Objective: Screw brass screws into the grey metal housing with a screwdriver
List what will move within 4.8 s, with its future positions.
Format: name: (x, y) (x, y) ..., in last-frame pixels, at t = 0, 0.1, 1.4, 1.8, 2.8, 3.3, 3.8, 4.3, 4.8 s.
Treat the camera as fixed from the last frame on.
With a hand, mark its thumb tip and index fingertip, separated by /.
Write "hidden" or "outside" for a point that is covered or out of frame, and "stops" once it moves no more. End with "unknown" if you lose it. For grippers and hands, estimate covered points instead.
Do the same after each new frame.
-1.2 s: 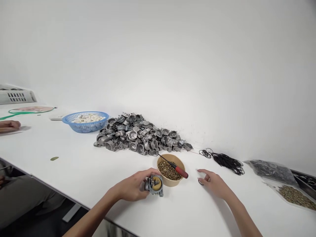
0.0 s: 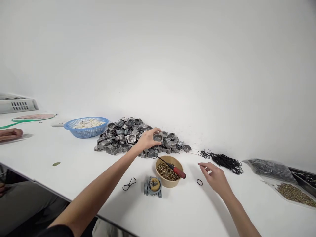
grey metal carburetor housing: (153, 187) (153, 187) (151, 187) (153, 187) (152, 186) (151, 185) (149, 181) stops
grey metal bowl-shaped cover: (157, 138) (159, 143) (153, 182) (155, 183) (155, 182) (155, 182) (153, 179) stops
small brass screw: hidden hidden hidden hidden hidden hidden (154, 169) (145, 177) (145, 179)
left hand: (161, 143)/(161, 132) (163, 149)/(161, 135) (154, 194)/(151, 171) (153, 194)/(151, 173) (153, 193)/(151, 173) (153, 193)/(152, 172) (144, 177)/(145, 169) (144, 178)/(144, 179) (145, 178)/(143, 181)
right hand: (200, 165)/(197, 165) (195, 163)/(191, 160) (158, 170)/(155, 167) (167, 172)/(163, 176) (164, 172)/(162, 175) (165, 172)/(162, 175) (157, 170)/(156, 173) (148, 179)/(145, 181) (155, 169)/(159, 168)

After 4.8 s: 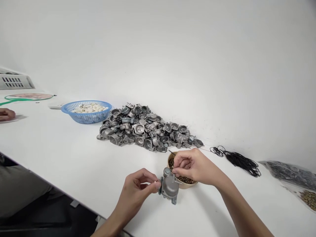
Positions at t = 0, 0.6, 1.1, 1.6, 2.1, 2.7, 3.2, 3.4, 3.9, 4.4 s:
small brass screw: (160, 183) (162, 181) (163, 189) (165, 191) (166, 192) (166, 193) (165, 192) hidden hidden hidden
small brass screw: hidden hidden hidden (175, 164) (174, 176) (177, 178) (179, 181) (179, 181) hidden hidden
left hand: (161, 181)/(157, 184) (162, 181)/(165, 183) (162, 185)/(164, 188) (162, 189)/(166, 192) (162, 190)/(166, 192) (162, 190)/(166, 192) (163, 189)/(165, 190) (167, 198)/(167, 185) (169, 204)/(172, 187) (167, 201)/(173, 187)
right hand: (173, 172)/(177, 171) (184, 167)/(180, 173) (181, 169)/(178, 175) (184, 165)/(176, 169) (181, 177)/(174, 177) (181, 182)/(178, 174) (186, 184)/(181, 177) (186, 184)/(182, 177) (186, 186)/(182, 178) (185, 188)/(183, 177)

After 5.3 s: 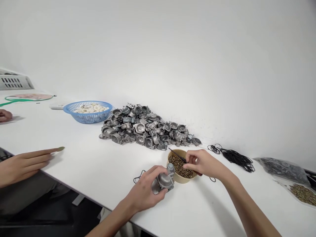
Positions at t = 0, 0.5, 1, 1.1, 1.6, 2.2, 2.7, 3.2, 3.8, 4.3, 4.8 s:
red-handled screwdriver: (187, 162) (194, 147) (193, 158) (192, 158) (190, 159) (187, 155) (183, 159) (181, 158) (182, 161) (182, 160) (188, 156)
left hand: (161, 189)/(168, 175) (165, 190)/(167, 175) (165, 190)/(167, 175) (165, 190)/(167, 174) (165, 191)/(168, 175) (164, 190)/(167, 174) (165, 190)/(167, 174) (167, 189)/(168, 175) (167, 189)/(167, 175) (168, 189)/(167, 175) (168, 187)/(165, 173)
right hand: (183, 168)/(190, 165) (196, 147)/(198, 147) (199, 156)/(196, 157) (198, 156)/(195, 156) (192, 155)/(190, 155) (187, 151)/(183, 143) (186, 160)/(179, 142) (183, 164)/(183, 145) (187, 163)/(183, 149) (184, 162)/(181, 145) (189, 160)/(193, 139)

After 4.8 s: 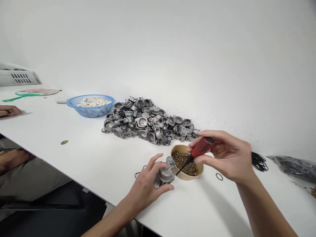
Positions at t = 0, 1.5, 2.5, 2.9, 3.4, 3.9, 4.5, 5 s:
red-handled screwdriver: (193, 155) (185, 154) (185, 158) (184, 156) (186, 157) stops
right hand: (194, 159)/(199, 135) (187, 156)/(184, 138) (184, 161)/(183, 141) (187, 155)/(182, 137) (183, 161)/(185, 141) (190, 156)/(186, 140) (189, 157)/(186, 140) (189, 157)/(185, 143)

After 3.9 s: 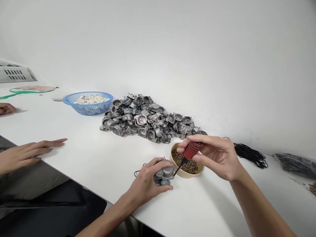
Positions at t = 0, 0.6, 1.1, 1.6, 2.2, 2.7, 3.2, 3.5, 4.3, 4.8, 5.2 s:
red-handled screwdriver: (187, 157) (186, 157) (190, 158) (190, 157) (188, 156) (187, 157) (209, 168) (204, 162) (206, 166) (202, 160) (192, 158)
right hand: (192, 154)/(188, 138) (191, 155)/(188, 138) (190, 156)/(187, 141) (190, 156)/(184, 142) (189, 155)/(183, 139) (189, 153)/(187, 143) (212, 165)/(217, 155) (206, 161)/(209, 151) (205, 158)/(212, 151) (206, 155)/(201, 134) (192, 155)/(192, 145)

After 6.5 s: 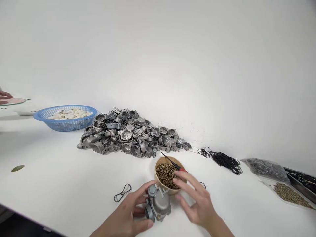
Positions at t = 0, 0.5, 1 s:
grey metal carburetor housing: (157, 206) (161, 214) (224, 164)
grey metal bowl-shaped cover: (160, 201) (163, 212) (225, 160)
right hand: (178, 194)/(172, 180) (161, 236)/(154, 207) (219, 164)/(224, 158)

